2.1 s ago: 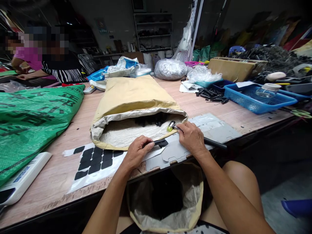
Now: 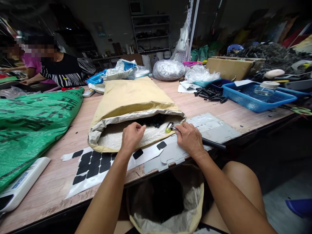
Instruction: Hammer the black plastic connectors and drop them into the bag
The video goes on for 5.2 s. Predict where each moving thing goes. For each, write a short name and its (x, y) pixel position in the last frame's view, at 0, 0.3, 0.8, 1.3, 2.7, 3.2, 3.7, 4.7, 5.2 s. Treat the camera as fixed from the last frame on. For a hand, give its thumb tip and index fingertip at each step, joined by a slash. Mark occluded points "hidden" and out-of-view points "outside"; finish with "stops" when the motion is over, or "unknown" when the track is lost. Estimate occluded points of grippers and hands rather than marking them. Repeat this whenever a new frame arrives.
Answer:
left hand: (148, 127)/(144, 132) (142, 126)/(139, 128) (152, 148)/(150, 146) (152, 150)/(151, 146) (154, 150)/(151, 147) (152, 148)/(151, 146) (152, 150)/(153, 150) (166, 199)/(165, 183) (140, 123)/(137, 125)

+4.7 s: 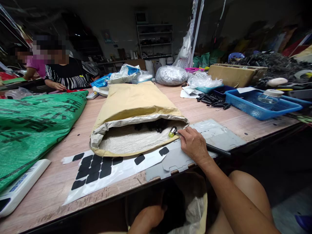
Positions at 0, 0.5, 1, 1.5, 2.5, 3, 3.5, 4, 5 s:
small hammer with yellow-green face: (174, 132) (174, 131) (174, 132) (174, 132) (155, 142) (157, 145) (172, 133) stops
black plastic connector: hidden (138, 125) (140, 134) (155, 152) stops
left hand: (167, 208)/(167, 191) (143, 127)/(140, 129) (142, 137)/(139, 135) (154, 156)/(153, 152) stops
right hand: (182, 136)/(178, 132) (182, 136)/(178, 133) (182, 136)/(179, 132) (182, 136)/(179, 133) (167, 147)/(159, 142) (169, 150)/(160, 146) (181, 136)/(176, 133) stops

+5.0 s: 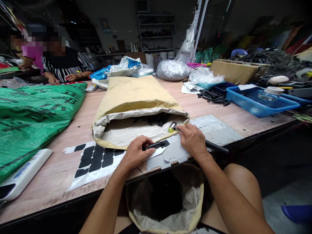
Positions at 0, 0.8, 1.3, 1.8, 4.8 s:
black plastic connector: (156, 145) (172, 195) hidden hidden hidden
flat yellow paper sack: (137, 105) (137, 105) (137, 105) (144, 91) (136, 102)
left hand: (154, 149)/(153, 145) (174, 208)/(174, 199) (183, 202)/(187, 191) (136, 86)/(136, 85) unknown

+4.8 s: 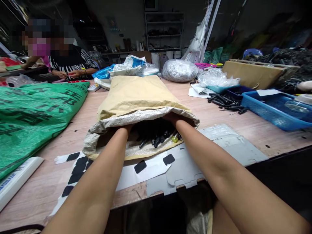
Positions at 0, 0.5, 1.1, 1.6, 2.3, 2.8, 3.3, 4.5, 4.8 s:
small hammer with yellow-green face: (176, 138) (176, 138) (176, 138) (179, 139) (179, 138) (181, 138) (180, 138) (193, 158) (194, 159)
black plastic connector: hidden hidden hidden hidden hidden hidden (125, 148) (158, 173) (157, 171)
pile of black plastic connectors: hidden (153, 146) (142, 146) stops

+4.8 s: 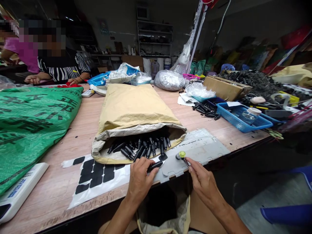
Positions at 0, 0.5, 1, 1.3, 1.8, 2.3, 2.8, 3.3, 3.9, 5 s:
small hammer with yellow-green face: (181, 155) (163, 164) (162, 161) (168, 158) (181, 149) (181, 149) (181, 149) (181, 149) (183, 150) (161, 165)
black plastic connector: (155, 166) (153, 167) (153, 167) (154, 167) (155, 167) (162, 175) hidden hidden hidden hidden
black plastic connector: (138, 153) (138, 153) (138, 153) (138, 153) (138, 153) (138, 153) (138, 153) (138, 154) (155, 165) (151, 167)
left hand: (156, 168)/(156, 165) (155, 169)/(156, 166) (156, 169)/(156, 166) (155, 170)/(156, 167) (155, 171)/(156, 166) (160, 180)/(163, 174) (171, 219)/(174, 214) (138, 156)/(137, 151) (154, 169)/(154, 163) (153, 169)/(155, 166)
right hand: (191, 168)/(184, 159) (173, 178)/(165, 164) (171, 176)/(163, 162) (177, 171)/(171, 158) (191, 159)/(185, 150) (192, 159)/(185, 150) (191, 160)/(185, 150) (192, 160)/(185, 150) (190, 158)/(187, 152) (171, 175)/(162, 162)

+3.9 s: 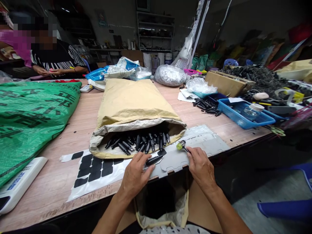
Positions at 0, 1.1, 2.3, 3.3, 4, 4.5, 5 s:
small hammer with yellow-green face: (182, 146) (159, 160) (177, 147) (176, 147) (180, 149) (156, 158) (159, 159)
black plastic connector: (154, 161) (150, 162) (162, 175) hidden hidden hidden hidden
black plastic connector: (142, 149) (142, 149) (142, 149) (140, 150) (150, 162) stops
left hand: (152, 164)/(153, 159) (152, 164)/(153, 161) (159, 180)/(159, 177) (140, 151)/(140, 149) (151, 164)/(152, 161) stops
right hand: (189, 154)/(186, 148) (170, 170)/(161, 158) (186, 156)/(180, 147) (186, 157)/(180, 147) (187, 157)/(181, 150) (167, 167)/(158, 159) (171, 166)/(161, 159)

